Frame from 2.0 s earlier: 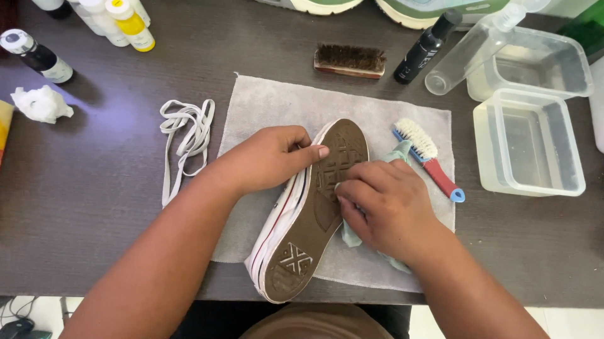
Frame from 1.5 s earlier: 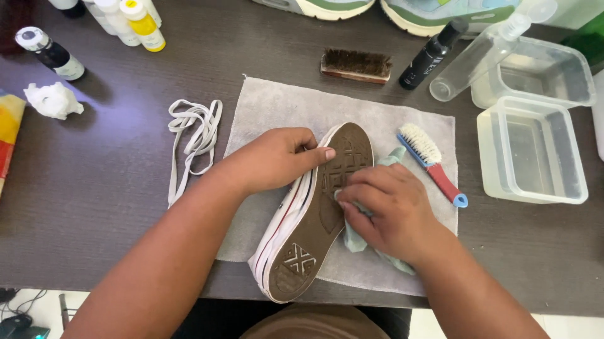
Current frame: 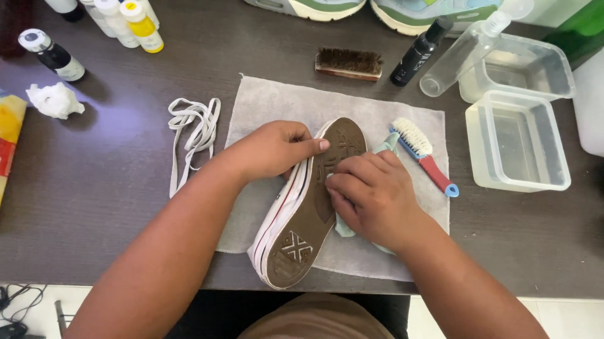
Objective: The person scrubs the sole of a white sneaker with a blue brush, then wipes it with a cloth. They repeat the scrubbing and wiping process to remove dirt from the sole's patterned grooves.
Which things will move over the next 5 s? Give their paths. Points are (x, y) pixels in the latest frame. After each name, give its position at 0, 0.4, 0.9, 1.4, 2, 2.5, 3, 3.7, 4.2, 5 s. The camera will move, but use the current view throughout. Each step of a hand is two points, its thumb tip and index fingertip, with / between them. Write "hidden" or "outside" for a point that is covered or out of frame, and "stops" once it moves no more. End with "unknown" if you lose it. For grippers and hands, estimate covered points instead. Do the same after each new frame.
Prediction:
pale green cloth: (349, 226) (350, 226) (344, 224) (343, 225) (345, 221) (355, 220) (352, 222) (372, 208) stops
left hand: (320, 144)/(311, 156) (321, 144)/(311, 157) (323, 145)/(312, 158) (325, 146)/(312, 159) (323, 145)/(312, 160) (317, 144)/(313, 160) (317, 144)/(312, 159) (318, 144)/(325, 133) stops
right hand: (329, 185)/(332, 185) (331, 191)/(332, 189) (324, 176)/(323, 173) (323, 184)/(326, 184) (328, 174)/(327, 173) (334, 162)/(333, 160) (326, 165)/(326, 166) (354, 147)/(354, 144) (356, 151)/(355, 149) (352, 143)/(351, 143)

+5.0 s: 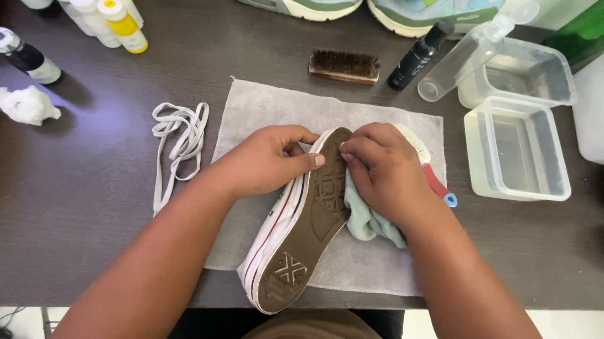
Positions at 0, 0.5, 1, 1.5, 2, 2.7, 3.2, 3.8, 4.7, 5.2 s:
white sneaker with brown sole: (300, 219) (297, 222) (298, 220) (300, 221) (298, 220) (298, 220) (300, 217) (300, 215) (314, 208) (313, 212)
pale green cloth: (365, 217) (360, 210) (363, 208) (380, 220) (370, 226) (376, 227) (502, 236) (474, 239) (523, 237) (523, 237)
blue and red scrub brush: (427, 168) (427, 168) (427, 168) (427, 168) (427, 168) (427, 168) (427, 168) (427, 168) (419, 154) (379, 149)
left hand: (316, 159)/(321, 145) (315, 157)/(319, 144) (311, 157)/(317, 144) (309, 157)/(316, 146) (309, 158)/(315, 146) (309, 158)/(315, 147) (313, 153)/(319, 147) (311, 155)/(314, 144) (313, 143)/(317, 138) (311, 151)/(315, 121)
right hand: (348, 152)/(347, 152) (347, 141)/(343, 138) (350, 144)/(347, 142) (370, 165)/(366, 158) (353, 168)/(350, 165) (363, 179)/(361, 175) (580, 193)/(583, 194) (518, 224)/(521, 221) (434, 170)/(429, 157) (369, 150)/(386, 146)

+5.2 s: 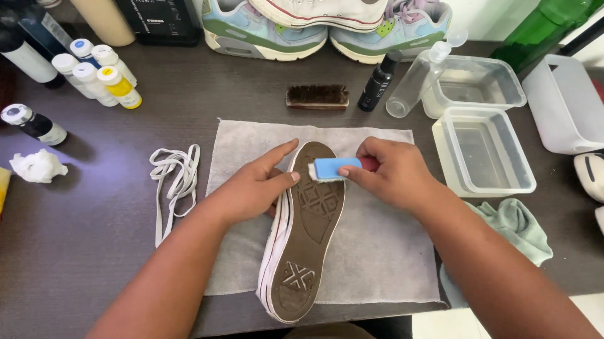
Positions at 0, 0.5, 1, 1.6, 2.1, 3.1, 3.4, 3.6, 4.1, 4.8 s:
blue and red scrub brush: (355, 167) (355, 168) (355, 164) (356, 164) (350, 198) (339, 189) (340, 193) (335, 200) (351, 175) (353, 174)
left hand: (292, 176)/(295, 149) (296, 195)/(297, 153) (293, 199)/(296, 154) (292, 199)/(296, 153) (293, 200)/(295, 153) (297, 199)/(300, 146) stops
right hand: (346, 169)/(362, 163) (344, 166)/(361, 164) (342, 172)/(363, 161) (341, 168)/(363, 161) (341, 214)/(356, 197) (336, 165)/(351, 176) (335, 174)/(346, 181) (330, 177)/(340, 181) (351, 151)/(358, 155) (354, 152)/(363, 155)

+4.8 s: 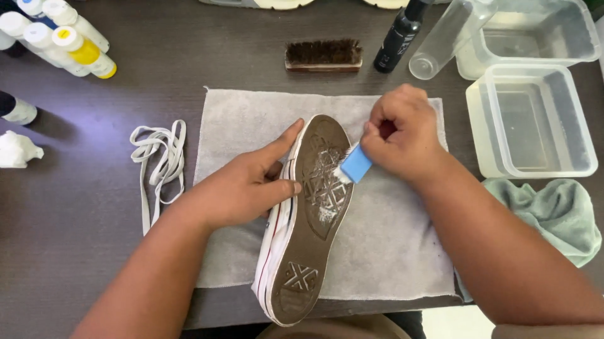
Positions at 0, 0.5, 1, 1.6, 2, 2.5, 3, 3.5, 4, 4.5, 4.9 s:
blue and red scrub brush: (365, 154) (344, 215) (354, 171) (361, 149) (337, 197) (348, 191) (328, 221) (345, 185) (315, 236) (346, 171) (344, 167)
right hand: (367, 127)/(379, 132) (339, 189)/(349, 192) (358, 141)/(363, 145) (366, 123)/(376, 128) (337, 166)/(344, 170) (341, 162)/(352, 165) (327, 189)/(334, 195) (342, 158)/(353, 162) (305, 202)/(315, 206) (336, 143)/(354, 153) (337, 138)/(353, 148)

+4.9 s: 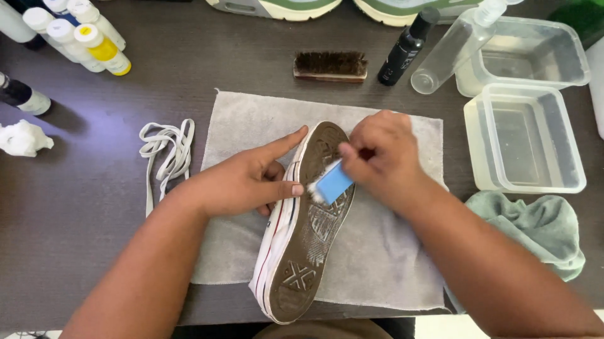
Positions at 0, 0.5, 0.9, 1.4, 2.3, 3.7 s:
blue and red scrub brush: (346, 172) (313, 236) (333, 196) (323, 200) (358, 146) (350, 165)
right hand: (341, 144)/(356, 155) (297, 214)/(311, 212) (320, 170)/(341, 178) (314, 171)/(338, 181) (359, 120)/(376, 134) (358, 140)/(370, 153)

